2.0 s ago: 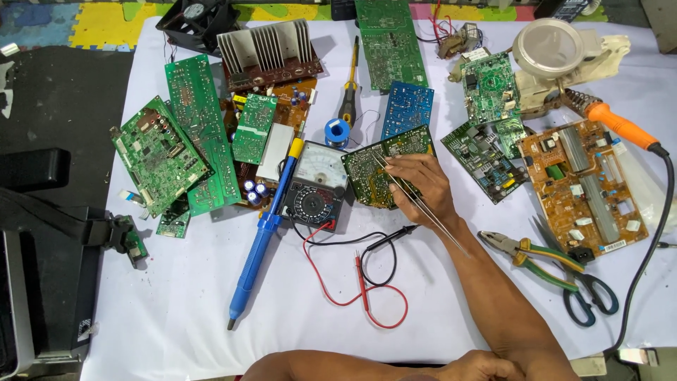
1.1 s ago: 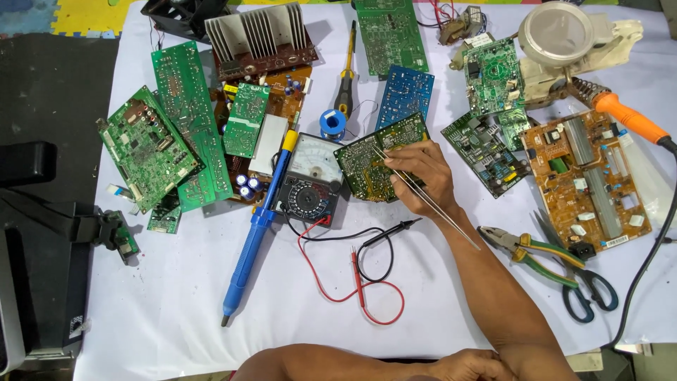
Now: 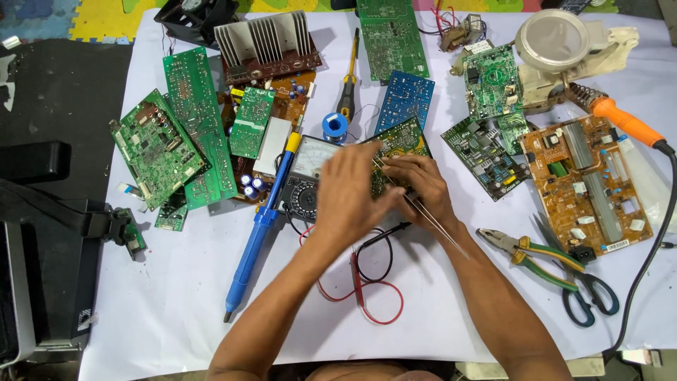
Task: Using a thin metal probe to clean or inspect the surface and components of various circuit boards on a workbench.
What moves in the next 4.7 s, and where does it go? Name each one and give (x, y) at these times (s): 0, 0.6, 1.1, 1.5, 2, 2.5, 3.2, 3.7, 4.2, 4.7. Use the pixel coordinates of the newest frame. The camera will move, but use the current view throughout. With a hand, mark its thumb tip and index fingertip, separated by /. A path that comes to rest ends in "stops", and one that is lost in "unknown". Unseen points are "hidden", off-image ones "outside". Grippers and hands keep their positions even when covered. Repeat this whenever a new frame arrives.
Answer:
left hand: (397, 195)/(381, 142) (370, 207)/(359, 137) (367, 201)/(347, 134) stops

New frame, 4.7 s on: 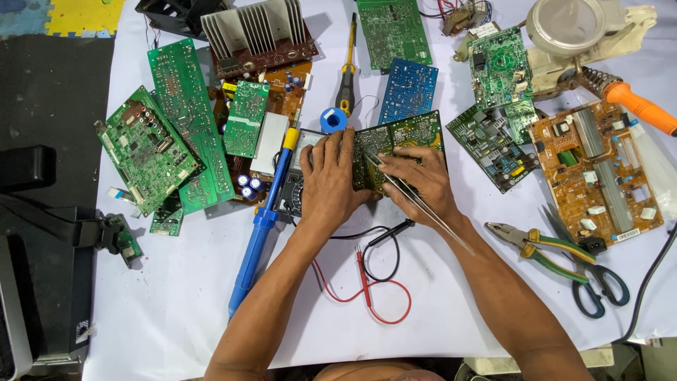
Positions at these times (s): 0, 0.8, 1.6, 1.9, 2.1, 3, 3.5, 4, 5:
long metal tweezers: (419, 203) (412, 202) (415, 199) (415, 204) (405, 197) (415, 197) (421, 202) (435, 200) (443, 187)
right hand: (382, 183)/(378, 169) (376, 181)/(376, 160) (388, 174)/(383, 160) (383, 181)/(377, 168) (378, 177)/(375, 160) (387, 175)/(384, 159) (386, 179)/(381, 167) (402, 171)/(399, 160) (418, 156)/(420, 140)

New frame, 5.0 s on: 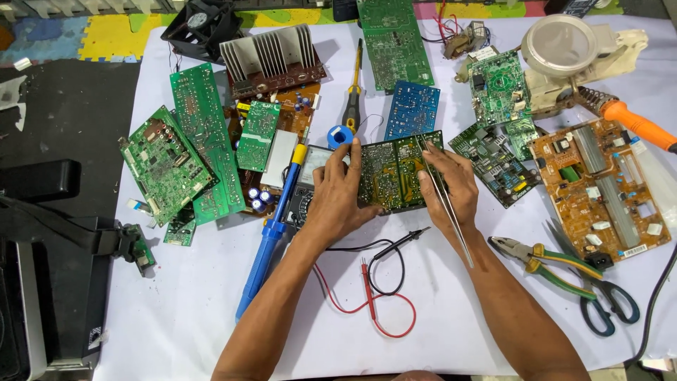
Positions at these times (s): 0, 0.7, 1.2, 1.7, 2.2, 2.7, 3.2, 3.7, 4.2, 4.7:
left hand: (382, 213)/(357, 137) (378, 213)/(366, 145) (379, 210)/(372, 149) (375, 207)/(369, 147) (375, 204)/(373, 139) stops
right hand: (421, 171)/(423, 156) (409, 181)/(408, 165) (416, 175)/(416, 160) (416, 176)/(416, 161) (413, 180)/(413, 164) (425, 171)/(423, 157) (416, 176)/(417, 162) stops

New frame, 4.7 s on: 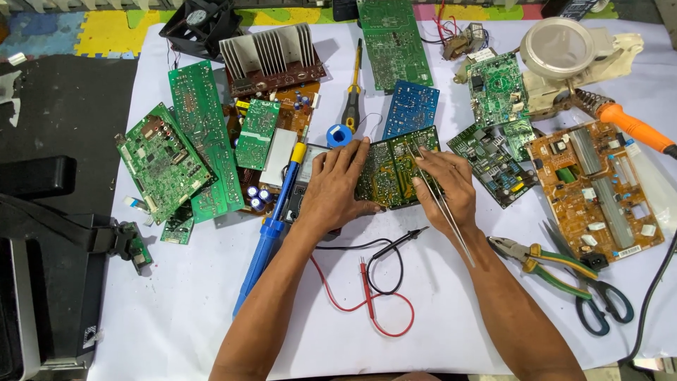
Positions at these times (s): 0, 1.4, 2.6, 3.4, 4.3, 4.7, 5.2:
long metal tweezers: (440, 205) (437, 210) (436, 215) (419, 222) (403, 214) (411, 210) (413, 212)
right hand: (415, 177)/(416, 161) (413, 179)/(416, 166) (412, 181)/(413, 170) (386, 196)/(382, 186) (377, 196)/(379, 173) (385, 191)/(389, 167) (388, 190)/(390, 169)

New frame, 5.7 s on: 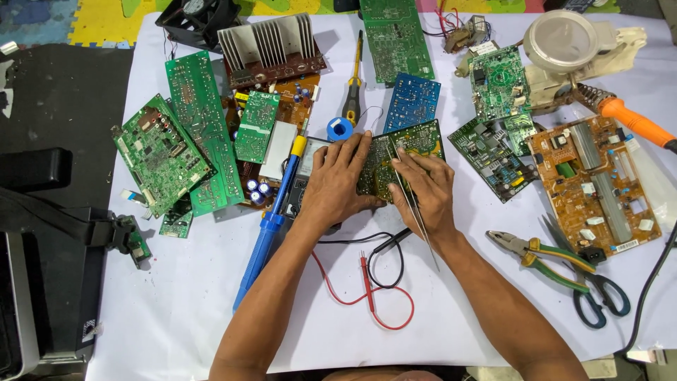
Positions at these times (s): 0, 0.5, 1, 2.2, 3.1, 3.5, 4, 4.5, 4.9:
long metal tweezers: (410, 205) (409, 206) (405, 214) (408, 213) (403, 208) (402, 216) (401, 219) (404, 214) (404, 214)
left hand: (381, 206)/(370, 133) (379, 207)/(369, 134) (370, 202)/(366, 132) (374, 204)/(364, 136) (373, 203)/(363, 136) (363, 199)/(364, 135) (362, 197)/(363, 135) (365, 199)/(364, 134) (375, 203)/(366, 134)
right hand: (389, 183)/(391, 161) (384, 187)/(384, 166) (374, 197)/(373, 178) (380, 193)/(376, 175) (376, 195)/(374, 173) (372, 199)/(368, 179) (369, 202)/(366, 183) (373, 199)/(371, 179) (375, 197)/(372, 180)

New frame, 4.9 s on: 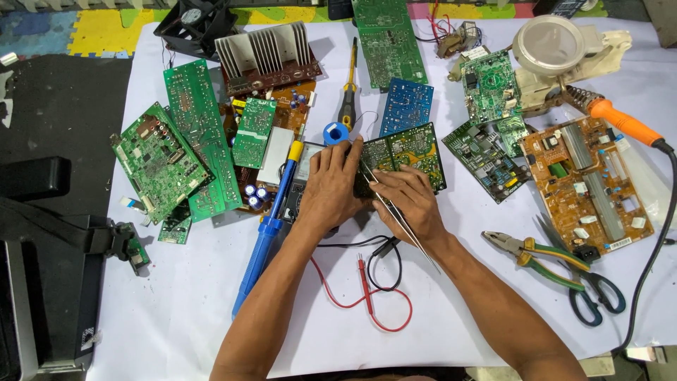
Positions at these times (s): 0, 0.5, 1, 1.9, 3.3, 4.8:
left hand: (372, 206)/(360, 138) (365, 204)/(360, 139) (358, 200)/(359, 138) (363, 202)/(360, 138) stops

